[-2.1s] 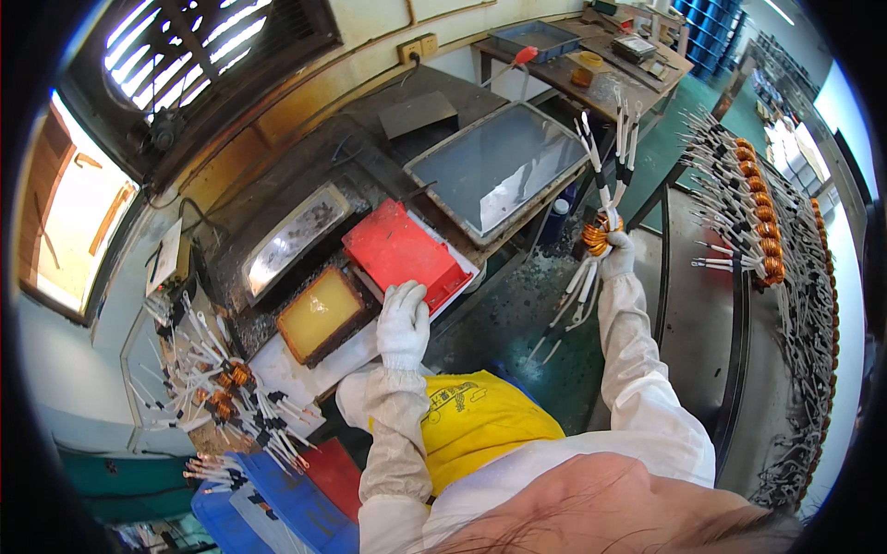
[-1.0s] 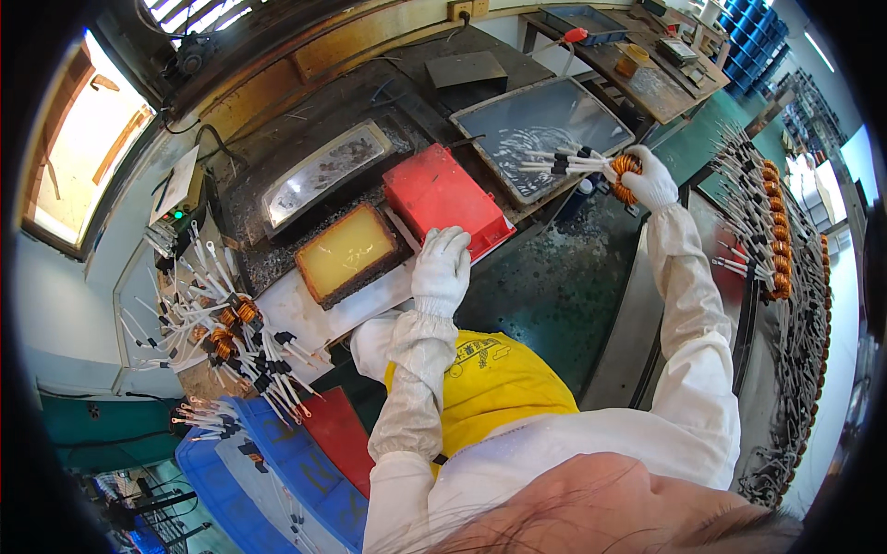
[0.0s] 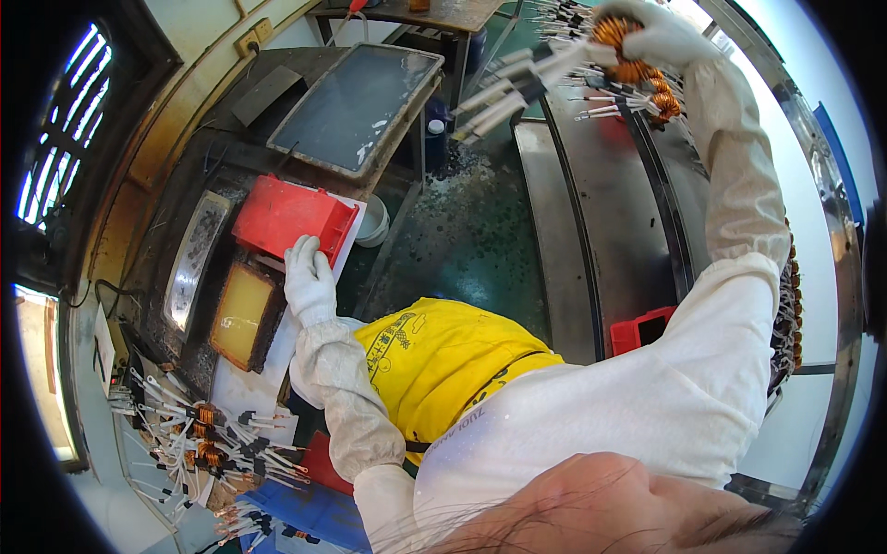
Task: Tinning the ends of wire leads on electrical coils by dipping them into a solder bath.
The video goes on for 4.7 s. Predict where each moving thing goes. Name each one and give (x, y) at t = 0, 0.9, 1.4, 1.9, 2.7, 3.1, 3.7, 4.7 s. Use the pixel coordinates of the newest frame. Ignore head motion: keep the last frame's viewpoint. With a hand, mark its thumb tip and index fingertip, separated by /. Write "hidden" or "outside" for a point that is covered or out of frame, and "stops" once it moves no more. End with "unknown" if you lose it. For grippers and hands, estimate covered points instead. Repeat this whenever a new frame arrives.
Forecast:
copper toroidal coil with white leads: (622, 48) (668, 127) (677, 118) (641, 143) stops
copper toroidal coil with white leads: (206, 414) (206, 414) (206, 414) (206, 414) (206, 414) (212, 408) (217, 408) (163, 428)
left hand: (317, 254)/(314, 242) (319, 259)/(316, 247) (321, 256)/(319, 243) (316, 271)/(308, 259) (256, 438)/(247, 436) (237, 404)/(240, 421) (240, 404)/(246, 404) (186, 421)/(190, 428)
right hand: (629, 51)/(604, 21) (669, 140)/(671, 125) (677, 144)/(698, 132) (480, 230)/(471, 212) (327, 379)/(325, 395) (329, 379)/(326, 393) (326, 380)/(325, 392) (327, 386)/(326, 400)

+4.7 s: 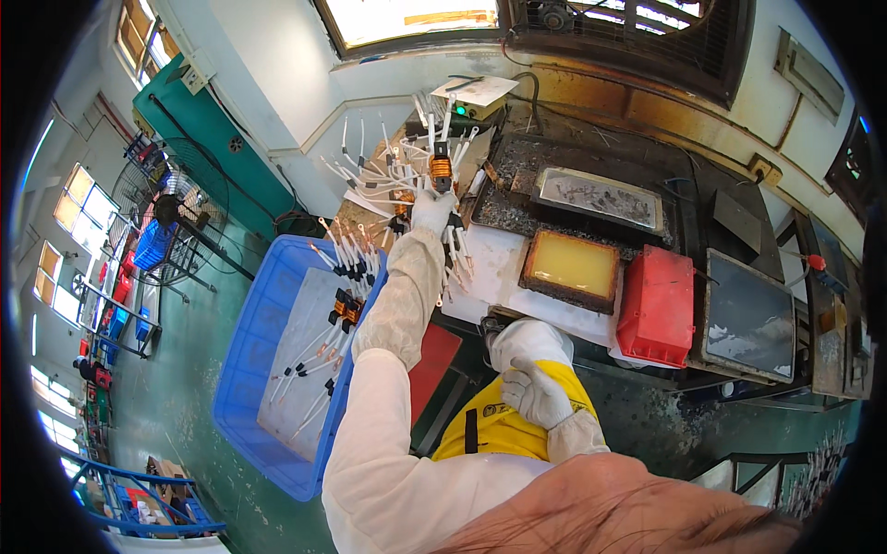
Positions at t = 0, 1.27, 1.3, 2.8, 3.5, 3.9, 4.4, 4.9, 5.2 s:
copper toroidal coil with white leads: (441, 169) (579, 424) (577, 424) (591, 403) (579, 403) (568, 412) (582, 401) (577, 402) (583, 396)
left hand: (454, 197)/(444, 199) (541, 420)/(550, 407) (540, 420)/(548, 406) (558, 401)/(574, 388) (489, 378)/(495, 371) (484, 367)/(494, 362) (489, 369)/(498, 356) (443, 338)/(456, 340) (440, 363)/(455, 358)
right hand: (533, 363)/(517, 361) (725, 467)/(724, 420) (721, 461)/(720, 419) (584, 424)/(598, 394) (574, 415)/(592, 393) (565, 425)/(582, 402) (576, 414)/(593, 392) (577, 416)/(590, 391) (578, 409)/(597, 388)

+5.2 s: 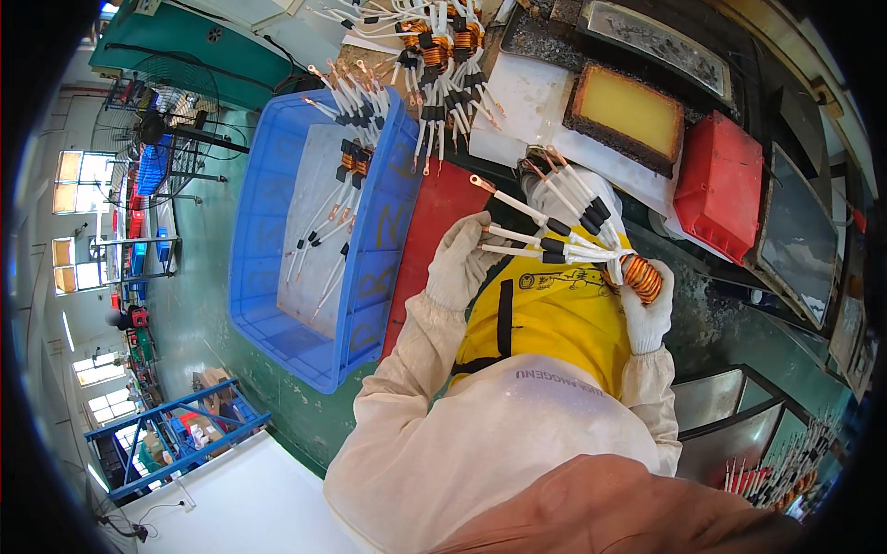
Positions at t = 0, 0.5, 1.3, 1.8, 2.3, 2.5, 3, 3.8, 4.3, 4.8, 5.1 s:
left hand: (468, 220)/(486, 213) (452, 196)/(472, 198) (522, 209)/(534, 205) (548, 206)/(560, 200) (516, 177)/(529, 169) (519, 175)/(533, 173) (505, 220)/(519, 212) (468, 229)/(483, 237) (462, 221)/(479, 219) (456, 193)/(473, 198) (454, 192)/(469, 190)

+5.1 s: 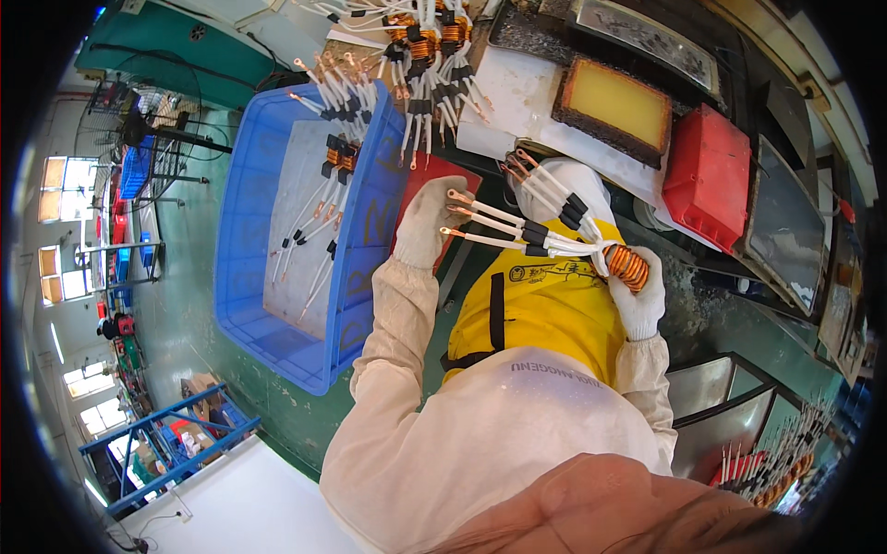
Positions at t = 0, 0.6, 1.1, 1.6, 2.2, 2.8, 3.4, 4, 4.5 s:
copper toroidal coil with white leads: (626, 266) (659, 254) (641, 189) (703, 229) (722, 194) (717, 179) (719, 179) (759, 159) (754, 143)
left hand: (443, 185)/(457, 184) (625, 270)/(631, 251) (627, 198)/(642, 179) (690, 230)/(707, 231) (702, 179)/(722, 199) (692, 164)/(718, 186) (694, 166)/(718, 187) (742, 143)/(756, 161) (741, 129)/(751, 145)
right hand: (616, 274)/(636, 250) (654, 271)/(685, 238) (660, 315)/(641, 279) (766, 400)/(748, 395) (789, 403)/(774, 384) (798, 385)/(781, 367) (802, 390)/(785, 372) (803, 362)/(793, 344) (791, 318)/(780, 303)

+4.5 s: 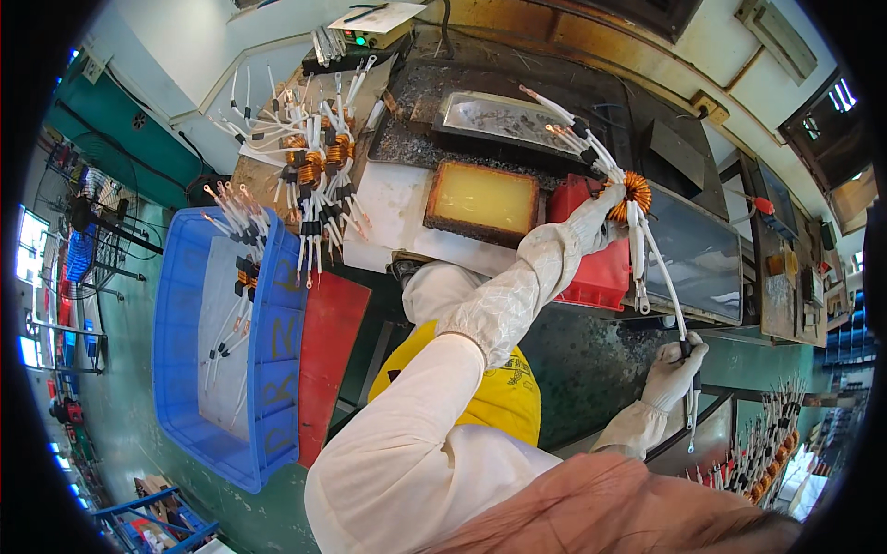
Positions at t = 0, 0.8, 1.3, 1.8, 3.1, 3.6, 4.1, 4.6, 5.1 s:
copper toroidal coil with white leads: (631, 195) (626, 195) (624, 194) (620, 189) (602, 179) stops
left hand: (616, 186)/(630, 197) (609, 180)/(627, 190) (605, 177)/(625, 189) (599, 172)/(622, 185) (566, 170)/(614, 182) stops
right hand: (707, 346)/(692, 336) (704, 346)/(688, 333) (704, 345)/(686, 332) (701, 341)/(684, 329) (700, 332)/(678, 322) stops

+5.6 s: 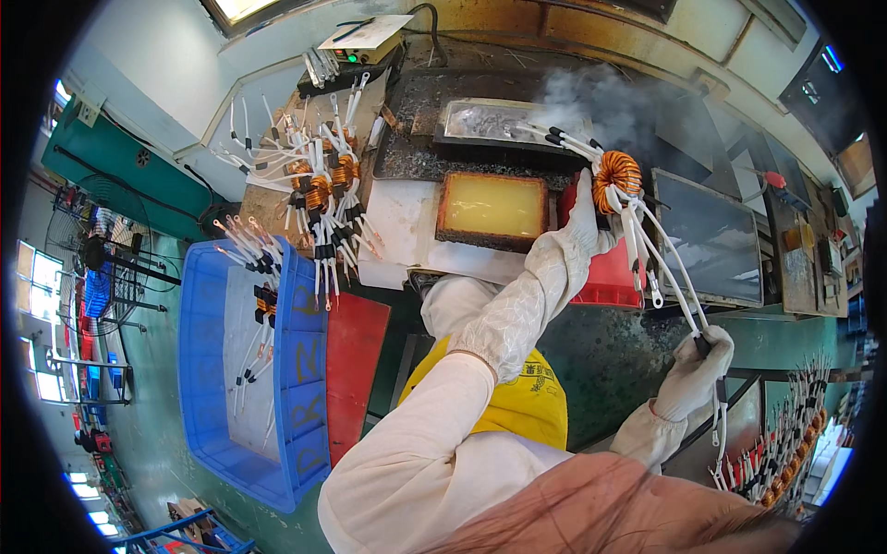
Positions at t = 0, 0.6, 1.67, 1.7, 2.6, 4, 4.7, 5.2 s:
copper toroidal coil with white leads: (615, 181) (631, 200) (642, 214) (642, 214) (655, 267) stops
left hand: (580, 168)/(625, 181) (597, 171)/(636, 187) (612, 179)/(635, 193) (612, 180)/(635, 192) (606, 285)/(610, 277) (634, 202)/(656, 172) (661, 231)/(688, 206) (623, 225)/(652, 194)
right hand: (728, 342)/(710, 330) (682, 352)/(666, 353) (646, 215)/(655, 212) (646, 215)/(655, 212) (641, 266)/(669, 262) (634, 256)/(665, 255) stops

